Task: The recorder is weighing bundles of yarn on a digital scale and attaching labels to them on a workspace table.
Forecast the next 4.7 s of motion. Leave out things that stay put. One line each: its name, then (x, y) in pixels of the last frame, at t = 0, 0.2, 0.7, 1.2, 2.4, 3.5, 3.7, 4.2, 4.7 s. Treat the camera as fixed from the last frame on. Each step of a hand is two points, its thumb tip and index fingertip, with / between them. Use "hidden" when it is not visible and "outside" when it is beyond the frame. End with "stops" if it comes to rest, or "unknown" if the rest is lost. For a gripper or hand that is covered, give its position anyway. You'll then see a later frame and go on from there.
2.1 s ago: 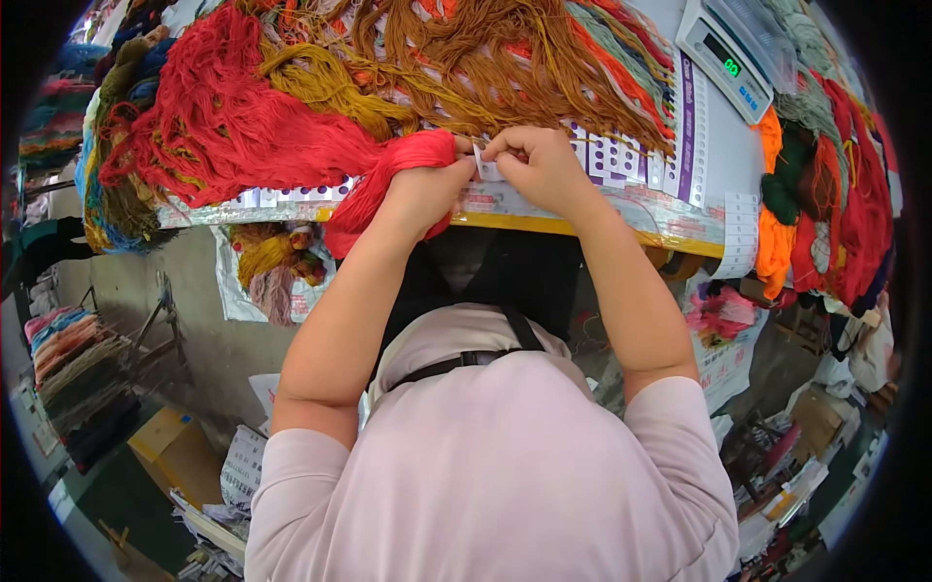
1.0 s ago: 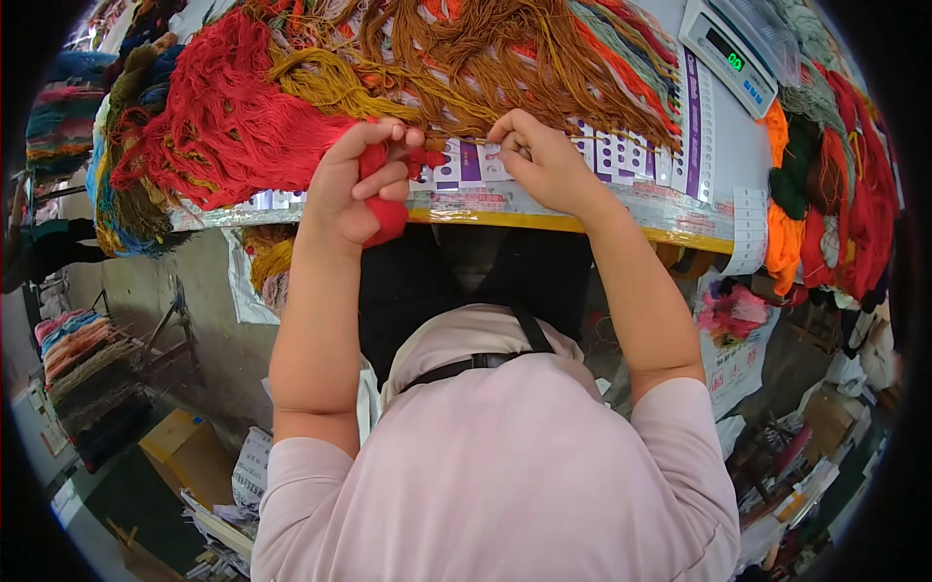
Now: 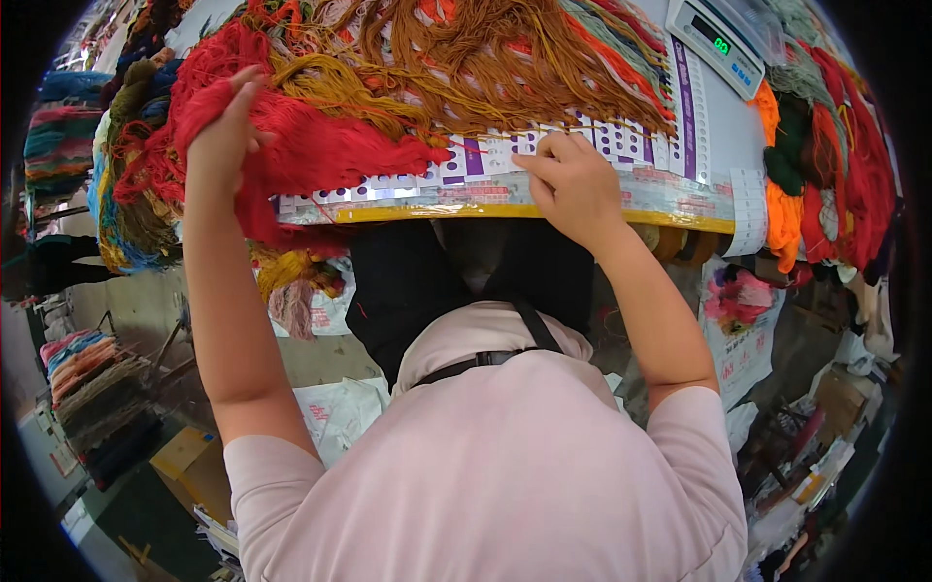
red yarn skein: (240, 153) (330, 191) (392, 193) (324, 212) (408, 139) (236, 157) (365, 171) (368, 195) (346, 183)
left hand: (243, 87)/(243, 69) (335, 124)/(389, 100) (422, 164)/(477, 140) (281, 134)/(316, 103) (473, 133)/(473, 137) (233, 69)/(236, 74) (355, 92)/(412, 64) (346, 124)/(423, 116) (336, 115)/(360, 88)
right hand: (537, 169)/(523, 158) (540, 179)/(526, 162) (453, 206)/(451, 206) (877, 228)/(875, 239) (527, 147)/(521, 134) (527, 140)/(527, 134) (481, 146)/(481, 125) (582, 125)/(566, 122) (767, 147)/(753, 132)

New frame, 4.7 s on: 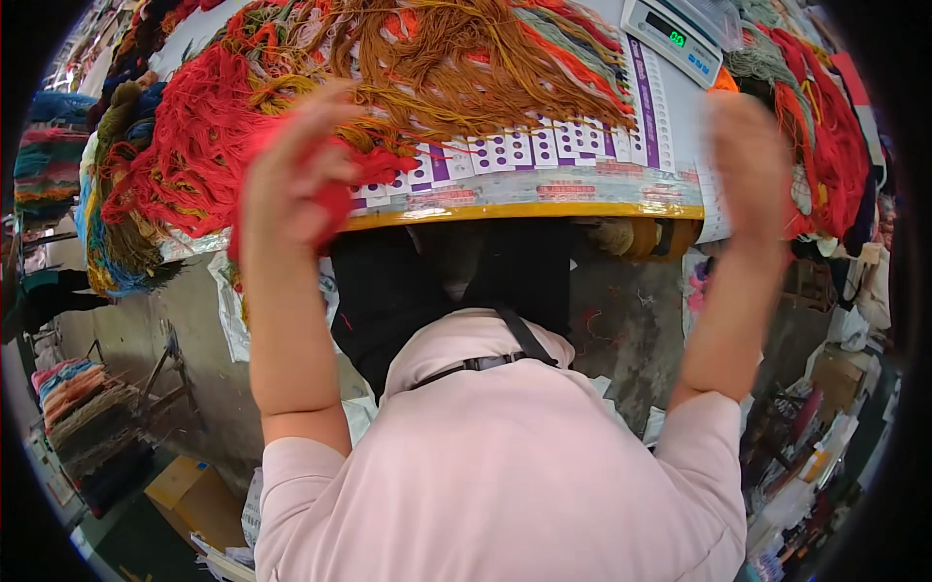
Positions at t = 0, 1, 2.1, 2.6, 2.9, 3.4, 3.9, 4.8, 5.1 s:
red yarn skein: (320, 189) (393, 167) (380, 166) (373, 168) (372, 172) (377, 180) (324, 192) (434, 147) (416, 131)
left hand: (309, 125)/(332, 101) (409, 114)/(423, 114) (381, 94)/(423, 77) (400, 127)/(458, 110) (399, 133)/(460, 116) (382, 116)/(440, 100) (293, 111)/(323, 89) (516, 146)/(516, 147) (473, 126)/(473, 127)
right hand: (728, 125)/(714, 113) (512, 145)/(507, 134) (445, 161)/(444, 150) (429, 167)/(427, 166) (429, 166)/(424, 164) (452, 150)/(450, 145) (833, 204)/(830, 183) (526, 142)/(522, 128) (528, 144)/(521, 128)

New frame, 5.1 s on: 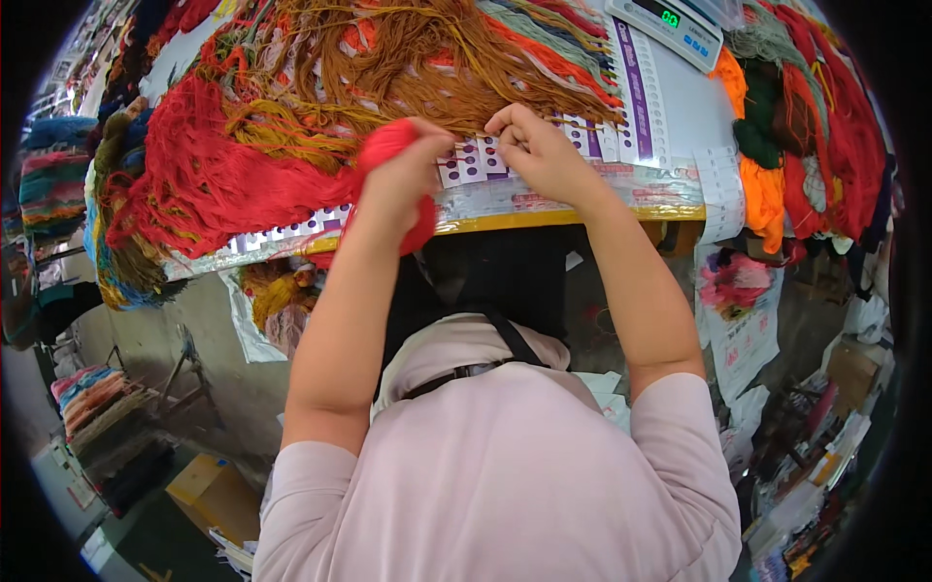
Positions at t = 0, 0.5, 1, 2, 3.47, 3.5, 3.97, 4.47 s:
red yarn skein: (382, 148) (401, 150) (190, 201) (312, 234) (420, 138) (407, 134) (436, 137) (246, 190)
left hand: (440, 138)/(441, 139) (481, 133)/(489, 142) (195, 125)/(190, 123) (300, 176)/(375, 132) (483, 130)/(484, 136) (467, 124)/(467, 128) (511, 137)/(512, 144) (225, 124)/(220, 116)
right hand: (503, 150)/(495, 133) (503, 135)/(496, 116) (488, 144)/(489, 135) (369, 213)/(365, 210) (532, 145)/(525, 129) (532, 145)/(525, 129) (537, 134)/(529, 116) (503, 140)/(501, 131)

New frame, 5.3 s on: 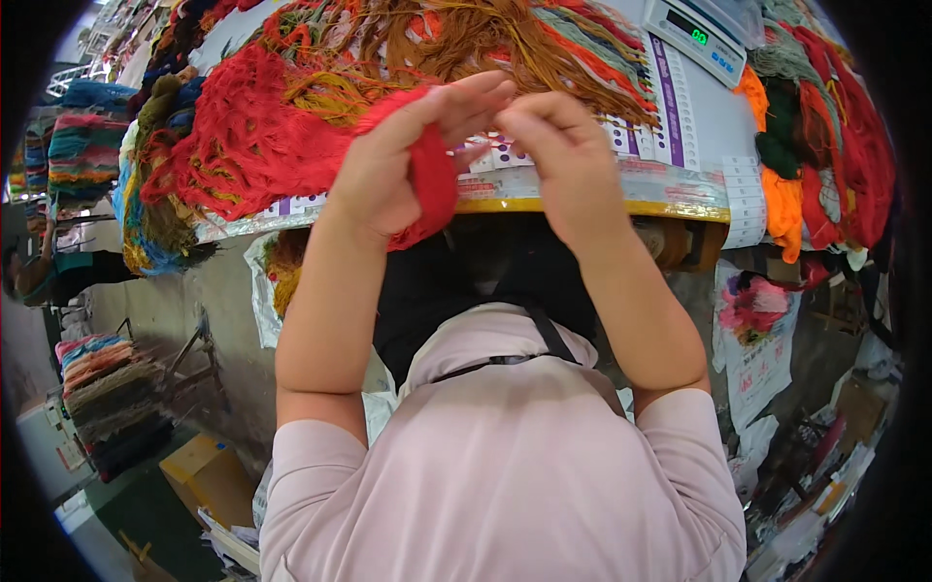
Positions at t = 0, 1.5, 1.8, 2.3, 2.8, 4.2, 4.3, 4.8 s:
red yarn skein: (425, 157) (499, 156) (521, 114) (303, 122) (453, 148) (512, 125) (514, 121) (526, 117)
left hand: (424, 88)/(477, 81) (525, 92)/(533, 96) (588, 124)/(594, 129) (288, 54)/(290, 53) (477, 92)/(523, 79) (586, 135)/(586, 136) (589, 139)/(587, 136) (594, 132)/(599, 141)
right hand: (536, 121)/(525, 116) (596, 131)/(589, 117) (602, 120)/(594, 103) (589, 130)/(587, 125) (494, 139)/(484, 133) (608, 123)/(604, 121) stops

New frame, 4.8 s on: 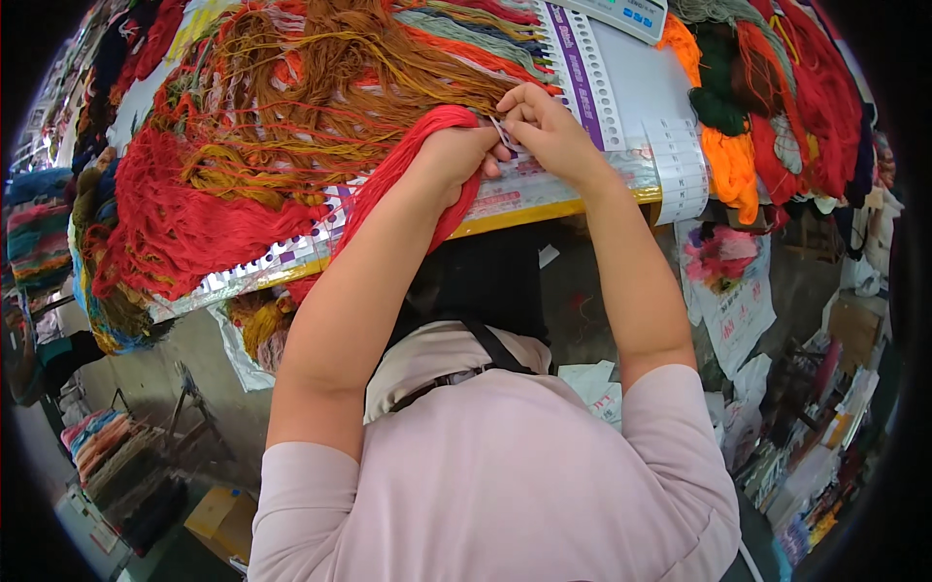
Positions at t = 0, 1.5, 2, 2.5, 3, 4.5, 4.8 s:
red yarn skein: (417, 137) (357, 186) (367, 137) (407, 117) (342, 205) (301, 313) (325, 310)
left hand: (496, 134)/(503, 143) (384, 108)/(385, 106) (444, 127)/(441, 129) (470, 125)/(489, 109) (336, 102)/(335, 111) (310, 284)/(336, 246) (332, 281)/(358, 249)
right hand: (510, 126)/(504, 112) (509, 129)/(503, 118) (507, 126)/(501, 115) (512, 121)/(505, 108) (513, 133)/(507, 122) (438, 211)/(427, 182) (405, 225)/(394, 197)

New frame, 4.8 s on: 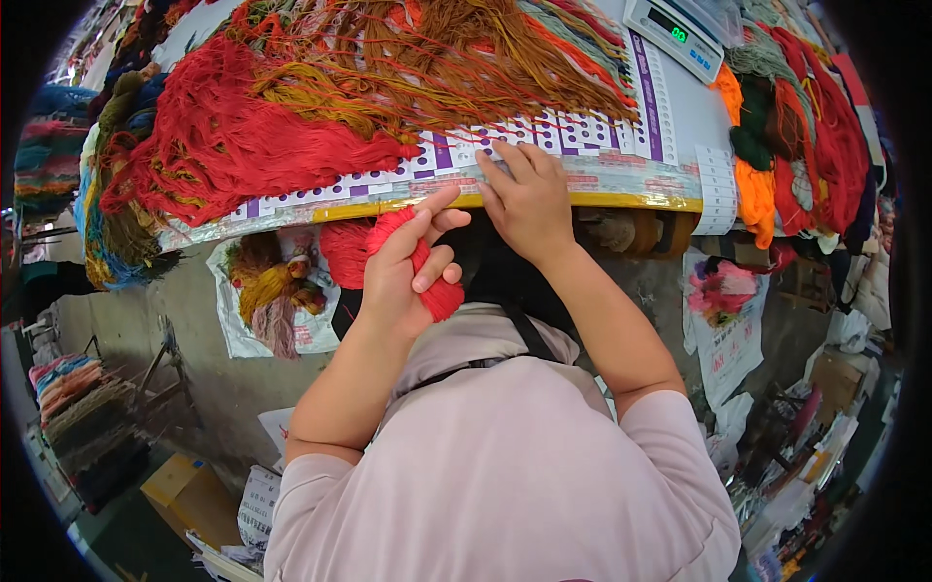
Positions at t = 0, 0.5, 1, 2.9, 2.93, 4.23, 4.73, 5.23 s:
red yarn skein: (400, 247) (414, 238) (419, 241) (395, 226) (395, 226) (530, 105) (528, 142) (444, 145)
left hand: (419, 217)/(449, 192) (440, 208)/(476, 178) (449, 206)/(488, 185) (425, 192)/(472, 172) (424, 190)/(469, 169) (593, 126)/(595, 133) (566, 83)/(581, 87) (475, 39)/(472, 38)
right hand: (489, 185)/(487, 156) (456, 258)/(455, 251) (478, 246)/(476, 251) (490, 228)/(485, 226) (494, 228)/(488, 226) (604, 124)/(601, 112) (613, 121)/(606, 109) (603, 129)/(600, 117)

